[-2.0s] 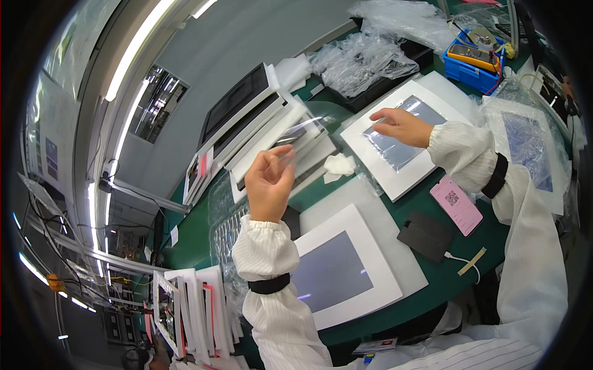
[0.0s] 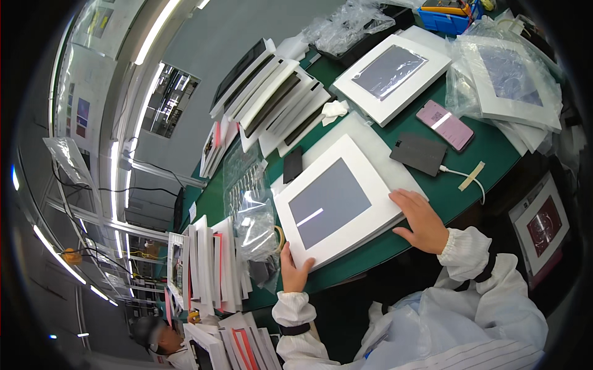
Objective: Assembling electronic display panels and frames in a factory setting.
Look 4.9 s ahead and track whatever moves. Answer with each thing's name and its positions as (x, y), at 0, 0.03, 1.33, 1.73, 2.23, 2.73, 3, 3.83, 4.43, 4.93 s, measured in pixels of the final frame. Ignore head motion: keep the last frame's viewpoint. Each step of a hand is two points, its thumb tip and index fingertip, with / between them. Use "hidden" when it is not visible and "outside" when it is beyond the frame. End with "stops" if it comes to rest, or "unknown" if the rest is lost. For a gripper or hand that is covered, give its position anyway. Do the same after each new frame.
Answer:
white-framed display with black back: (330, 203) (329, 201) (318, 205) (318, 203) (320, 200) (317, 190) (316, 180) (290, 193) (247, 227) (237, 234)
left hand: (307, 256)/(284, 240) (312, 260)/(285, 241) (326, 271)/(294, 250) (323, 271)/(292, 250) (319, 272)/(291, 249) (311, 274)/(280, 252) (311, 275)/(281, 254) (309, 265)/(295, 251) (294, 274)/(293, 274) (296, 272)/(294, 273)
right hand: (396, 227)/(393, 194) (396, 227)/(393, 194) (403, 209)/(405, 185) (402, 210)/(401, 186) (403, 214)/(397, 190) (390, 205)/(384, 183) (352, 234)/(343, 200) (292, 291)/(267, 259) (320, 268)/(308, 244) (286, 228)/(276, 206)

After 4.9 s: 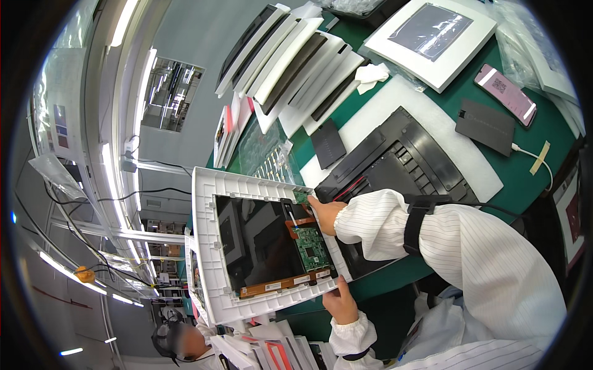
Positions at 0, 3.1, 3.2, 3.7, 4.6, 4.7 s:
white-framed display with black back: (269, 242) (386, 191) (387, 190) (385, 190) (347, 171) (344, 166)
left hand: (341, 276)/(338, 277) (373, 272)/(341, 256) (372, 272)/(340, 256) (344, 249)/(342, 243) (322, 253)/(304, 238) (319, 248)/(302, 233)
right hand: (326, 224)/(311, 197) (447, 149)/(443, 138) (449, 150)/(444, 138) (456, 166)/(444, 144) (437, 111)/(418, 93) (438, 107)/(418, 87)

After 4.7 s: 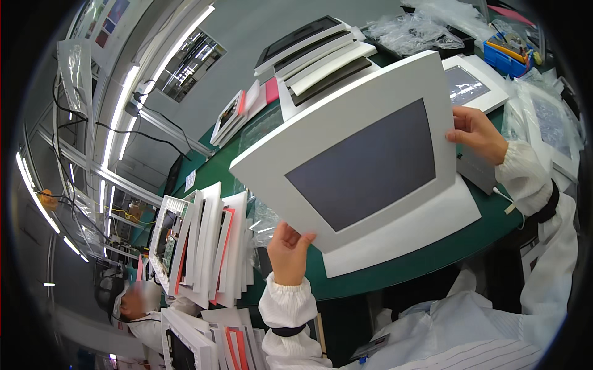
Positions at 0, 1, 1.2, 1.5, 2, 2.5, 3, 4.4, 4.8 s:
white-framed display with black back: (366, 165) (397, 215) (395, 216) (395, 218) (397, 223) stops
black battery cover: (339, 151) (339, 151) (339, 151) (339, 151) (339, 151) (339, 151) (339, 151) (338, 145) (289, 169)
black battery cover: hidden (400, 206) (400, 206) (400, 206) (400, 206) (396, 211) (395, 209) (467, 171) (390, 132)
left hand: (315, 236)/(302, 219) (324, 234)/(330, 219) (321, 234)/(327, 220) (332, 225)/(323, 211) (337, 225)/(326, 209) (384, 194)/(368, 172) (374, 184)/(368, 172) (350, 158)/(321, 145) (293, 176)/(282, 172)
right hand: (448, 141)/(436, 125) (453, 182)/(449, 180) (451, 187)/(448, 186) (445, 183)/(440, 178) (406, 188)/(397, 177) (394, 184)/(388, 179) (396, 186)/(388, 182) (491, 156)/(488, 153) (402, 118)/(404, 116)

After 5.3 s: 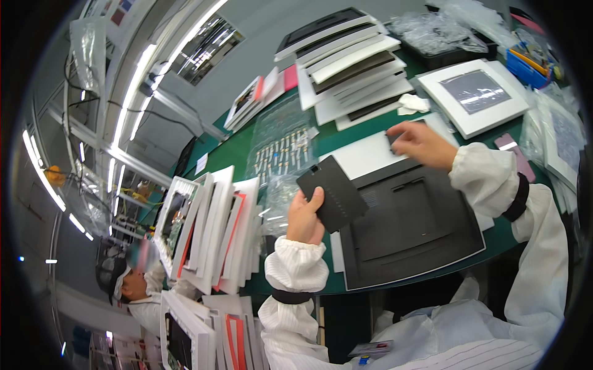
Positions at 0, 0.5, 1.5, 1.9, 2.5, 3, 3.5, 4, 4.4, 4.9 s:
black battery cover: (332, 193) (420, 202) (408, 211) (414, 216) stops
left hand: (322, 185)/(324, 176) (409, 199)/(399, 170) (396, 207)/(392, 181) (397, 195)/(387, 169) (399, 195)/(391, 169) (395, 191)/(394, 180) (394, 185)/(397, 183) (406, 203)/(397, 183) (405, 203)/(394, 169) (399, 206)/(390, 173)
right hand: (402, 147)/(398, 130) (434, 197)/(423, 164) (420, 210)/(420, 178) (418, 186)/(415, 162) (419, 188)/(415, 159) (418, 196)/(421, 184) (422, 198)/(425, 185) (428, 196)/(421, 178) (425, 198)/(416, 163) (427, 200)/(421, 169)

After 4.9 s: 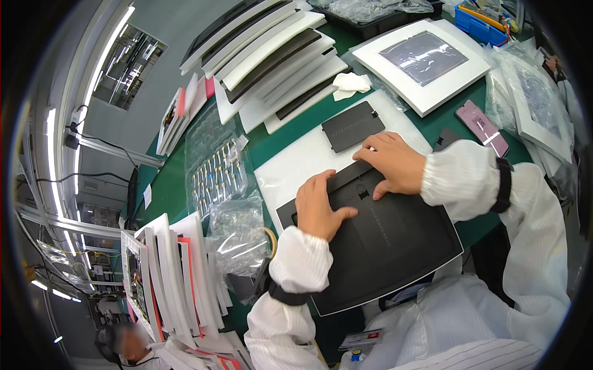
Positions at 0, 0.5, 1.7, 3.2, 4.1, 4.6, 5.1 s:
white-framed display with black back: (375, 231) (369, 221) (307, 144) (362, 217) stops
left hand: (351, 212)/(333, 179) (355, 298)/(339, 270) (237, 202)/(232, 193) (288, 253)/(281, 244) (287, 255)/(285, 249) stops
right hand: (382, 199)/(368, 166) (444, 264)/(441, 251) (405, 115)/(397, 105) (444, 253)/(449, 206) (465, 212)/(471, 204) (466, 213)/(472, 206) (466, 214)/(468, 212)

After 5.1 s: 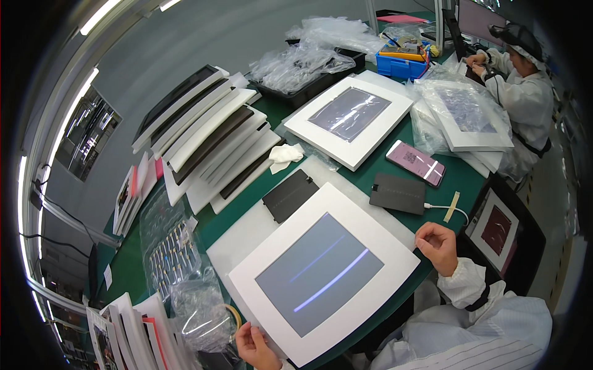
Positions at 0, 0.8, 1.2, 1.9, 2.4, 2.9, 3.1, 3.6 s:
right hand: (418, 243)/(419, 241) (414, 244)/(422, 235) (416, 245)/(421, 234) (417, 243)/(418, 225) (419, 241)/(421, 223) (416, 245)/(419, 235) (417, 244)/(418, 241) (415, 246)/(423, 238)

